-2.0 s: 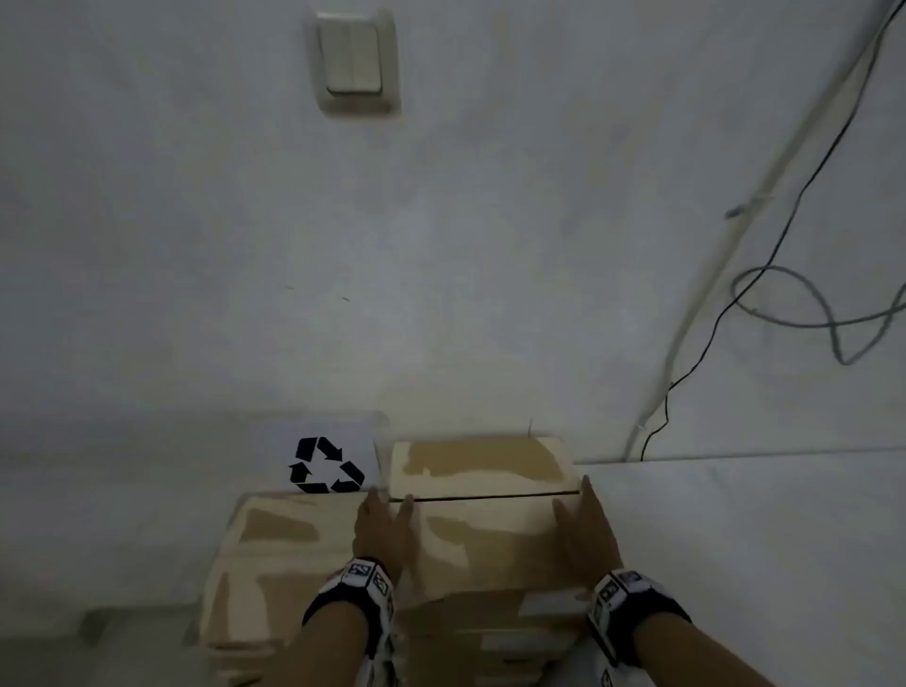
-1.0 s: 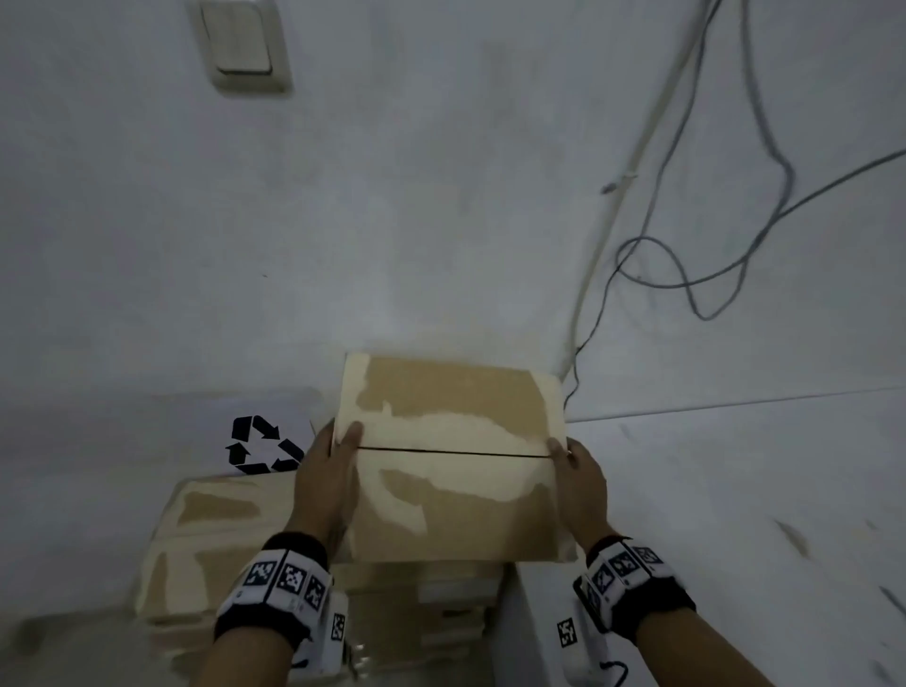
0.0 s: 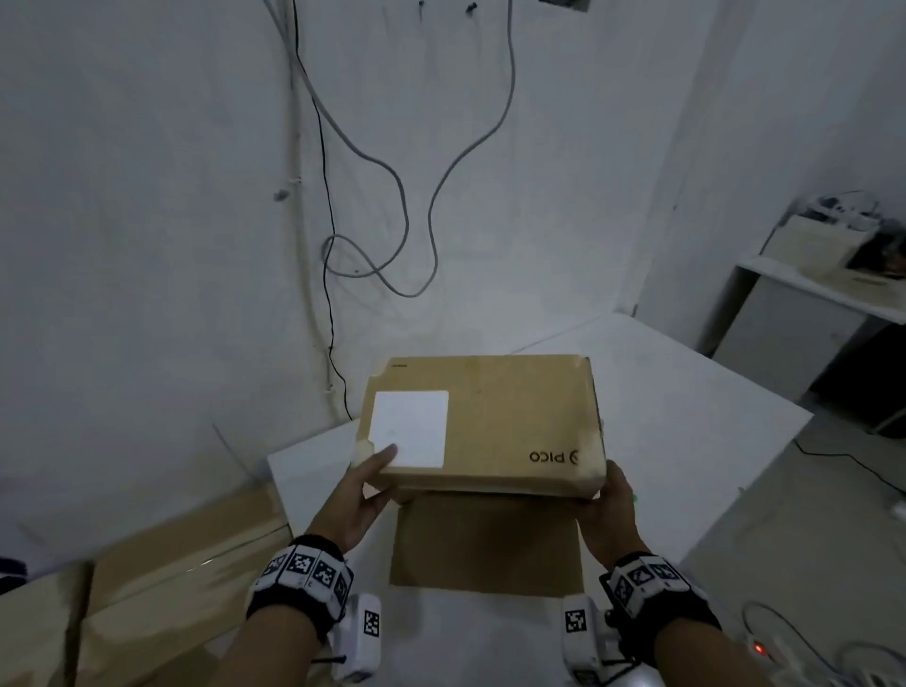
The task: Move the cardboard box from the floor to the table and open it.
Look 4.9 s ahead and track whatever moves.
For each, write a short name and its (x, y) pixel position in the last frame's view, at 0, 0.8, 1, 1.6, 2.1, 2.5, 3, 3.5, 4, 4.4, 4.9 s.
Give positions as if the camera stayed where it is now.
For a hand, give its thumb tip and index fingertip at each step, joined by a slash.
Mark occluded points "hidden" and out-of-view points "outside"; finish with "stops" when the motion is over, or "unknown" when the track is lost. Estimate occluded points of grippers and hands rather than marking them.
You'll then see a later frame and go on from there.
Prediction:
brown cardboard box: (484, 453) (491, 485) (497, 483) (502, 485) (489, 495) (487, 496) (489, 495) (489, 490) (501, 485) stops
green-handled knife: (613, 488) (616, 474) (614, 476) (576, 380) (447, 431) (435, 437) (472, 457) (587, 478) (603, 480) (610, 476) (611, 481)
left hand: (402, 450)/(395, 443) (394, 474)/(360, 487) (443, 464)/(396, 464) (456, 466)/(430, 446) (439, 470)/(420, 453) (442, 468)/(421, 453) (442, 471)/(419, 454) (438, 474)/(418, 456) (557, 486)/(544, 485) stops
right hand: (560, 496)/(576, 468) (615, 489)/(617, 479) (614, 495)/(614, 485) (564, 385)/(561, 388) (424, 442)/(424, 445) (417, 443)/(415, 445) (464, 456)/(463, 464) (567, 479)/(557, 483) (576, 487)/(568, 484) (579, 482)/(574, 480) (587, 487)/(580, 488)

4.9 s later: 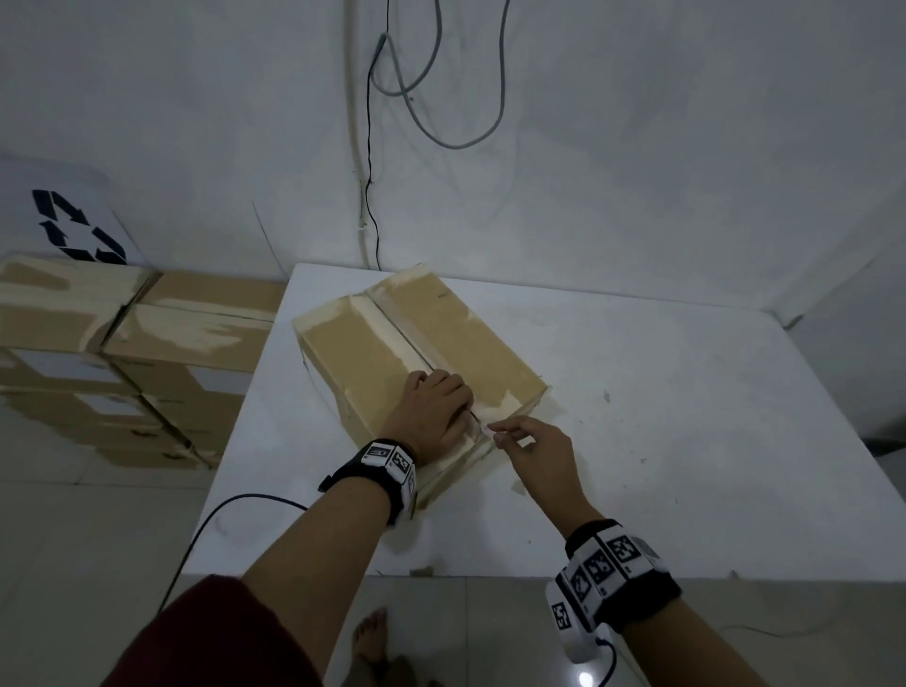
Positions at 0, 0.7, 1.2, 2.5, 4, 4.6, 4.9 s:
brown cardboard box: (418, 374) (418, 378) (419, 383) (421, 379) (419, 375) (448, 414) (419, 424)
green-handled knife: (507, 435) (526, 466) (506, 466) (516, 442) (559, 438) (570, 429) (564, 449)
left hand: (465, 411)/(460, 411) (477, 439)/(472, 401) (464, 419)/(458, 396) (470, 413)/(450, 395) (481, 393)/(449, 397) (424, 407)/(401, 384) (513, 471)/(475, 410)
right hand: (499, 432)/(490, 429) (525, 456)/(519, 446) (489, 457)/(486, 451) (519, 432)/(517, 443) (562, 441)/(561, 448) (576, 421)/(575, 425) (563, 440)/(560, 446)

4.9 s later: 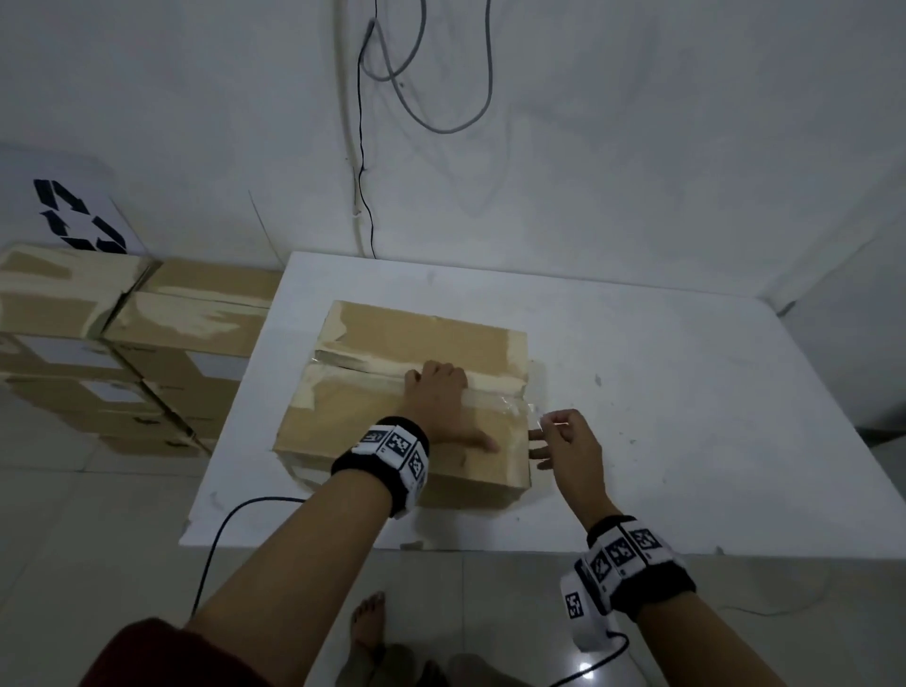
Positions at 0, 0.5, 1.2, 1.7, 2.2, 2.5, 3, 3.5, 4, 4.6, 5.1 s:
brown cardboard box: (408, 401) (410, 402) (421, 399) (420, 396) (423, 397) (429, 387) (419, 420) (417, 411) (418, 407) (416, 410) (423, 403)
green-handled knife: (549, 425) (516, 380) (550, 400) (556, 424) (556, 437) (561, 437) (560, 430) (580, 412) (565, 377) (555, 387) (570, 452)
left hand: (498, 445)/(463, 389) (500, 447)/(471, 387) (505, 452)/(486, 389) (505, 445)/(490, 384) (507, 437)/(494, 375) (503, 433)/(490, 366) (496, 476)/(471, 447) (512, 425)/(473, 392) (511, 364)/(496, 365) (503, 371)/(490, 364) (503, 293)/(497, 288)
right hand: (548, 416)/(545, 422) (506, 390)/(500, 395) (543, 401)/(541, 407) (551, 421)/(548, 424) (548, 437)/(545, 443) (562, 434)/(561, 443) (560, 418)/(558, 421) (578, 404)/(577, 404) (568, 377)/(565, 375) (556, 385)/(550, 383) (575, 454)/(573, 457)

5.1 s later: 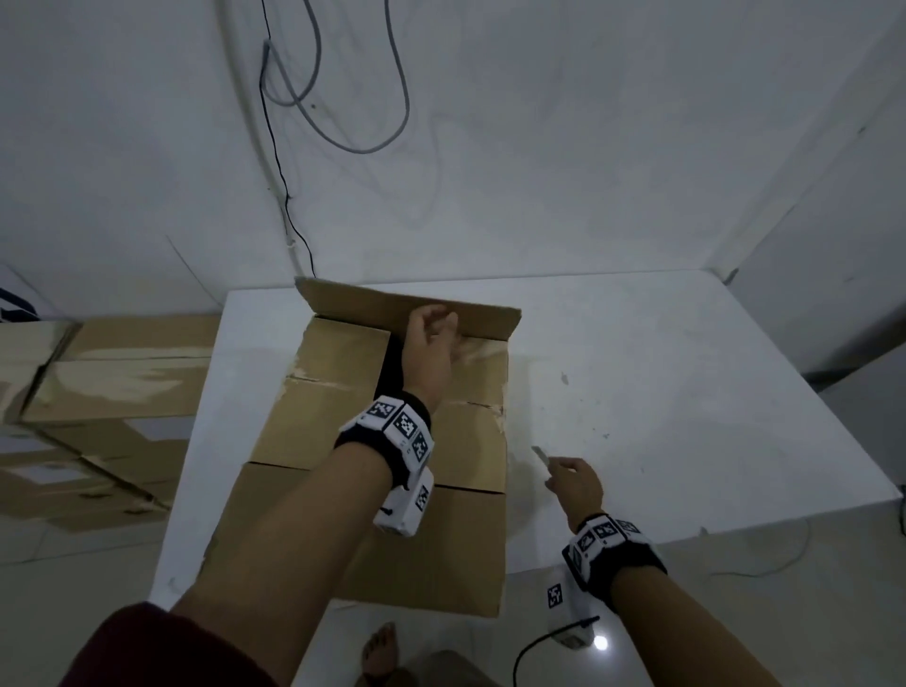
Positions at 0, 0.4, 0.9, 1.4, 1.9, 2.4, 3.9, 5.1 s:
brown cardboard box: (385, 446) (400, 430) (401, 445) (386, 418) (395, 431) (390, 437) (368, 371) (358, 372)
green-handled knife: (546, 460) (559, 486) stops
left hand: (452, 316)/(445, 311) (390, 328)/(375, 292) (390, 376)/(370, 311) (306, 294)/(318, 284) (236, 401)/(231, 378) (272, 439)/(283, 412) (356, 310)/(347, 282) (297, 320)/(281, 327)
right hand: (552, 461)/(551, 465) (554, 427)/(560, 416) (407, 378)/(458, 324) (487, 324)/(486, 306) (556, 434)/(569, 412) (450, 531)/(464, 463) (411, 342)/(422, 358) (385, 347)/(417, 342)

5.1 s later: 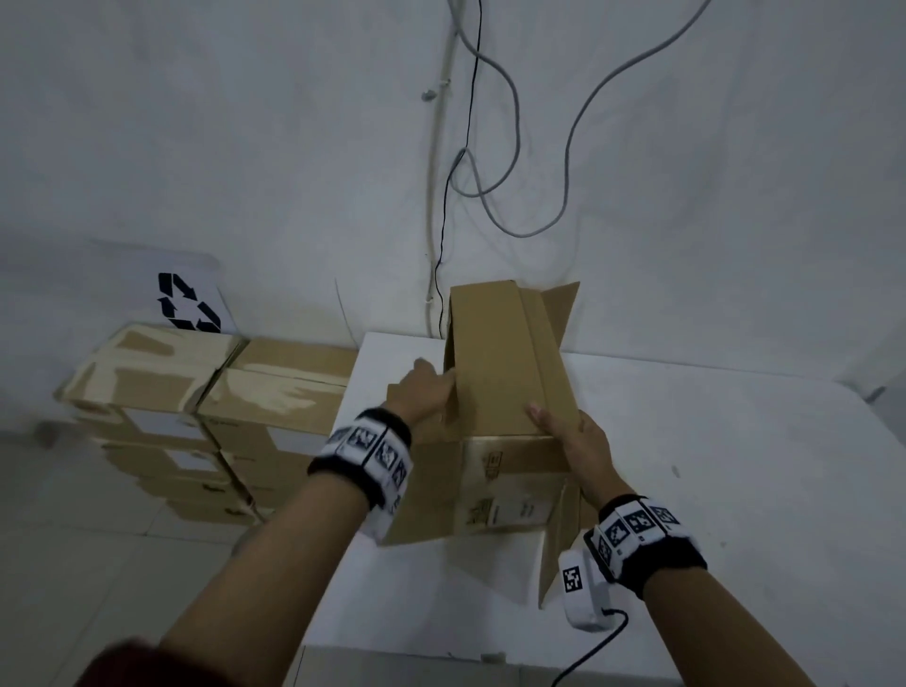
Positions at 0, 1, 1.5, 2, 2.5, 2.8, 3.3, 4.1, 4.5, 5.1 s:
brown cardboard box: (495, 425) (480, 403) (472, 459) stops
left hand: (454, 370)/(432, 373) (488, 403)/(440, 353) (406, 433)/(385, 430) (442, 513)/(439, 483) (443, 519)/(440, 483) (452, 467)/(448, 444) (456, 437)/(447, 417) (464, 362)/(455, 347) (441, 376)/(429, 357) (442, 466)/(435, 439)
right hand: (529, 407)/(548, 407) (499, 368)/(536, 372) (534, 442)/(531, 445) (528, 530)/(526, 502) (493, 531)/(501, 502) (488, 477)/(501, 450) (486, 443)/(500, 421) (494, 367)/(506, 353) (511, 382)/(533, 363) (504, 470)/(512, 444)

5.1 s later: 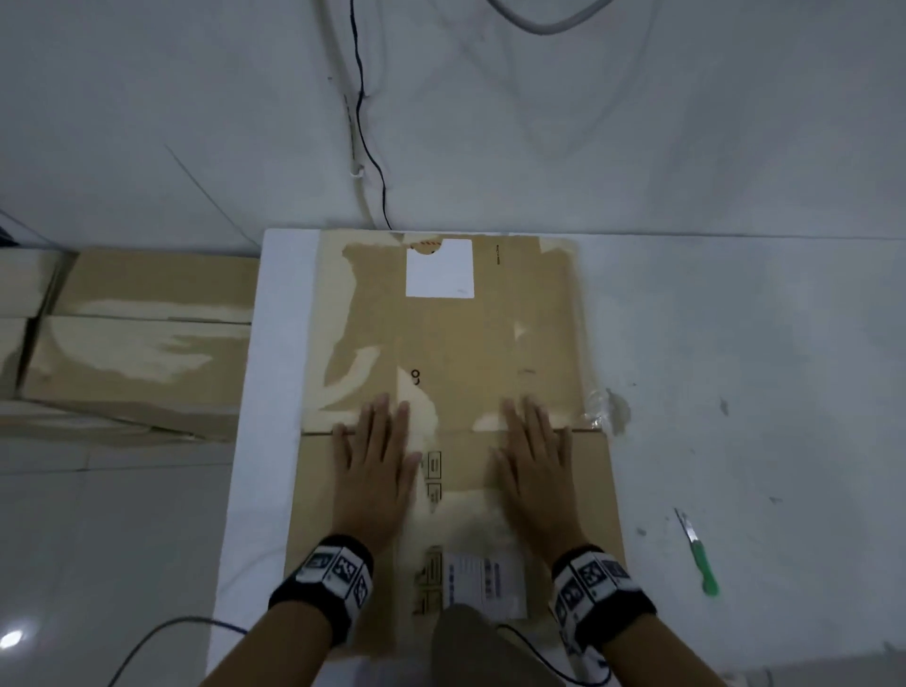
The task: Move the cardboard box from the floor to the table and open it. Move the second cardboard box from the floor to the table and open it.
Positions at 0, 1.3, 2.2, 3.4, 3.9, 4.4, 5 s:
brown cardboard box: (453, 436) (462, 482) (772, 530) outside outside outside hidden
left hand: (414, 455)/(400, 409) (367, 510)/(292, 492) (579, 462)/(560, 430) (837, 487)/(769, 427) (854, 479)/(807, 413) unknown
right hand: (503, 448)/(511, 404) (571, 502)/(623, 483) outside/(891, 484) outside outside unknown

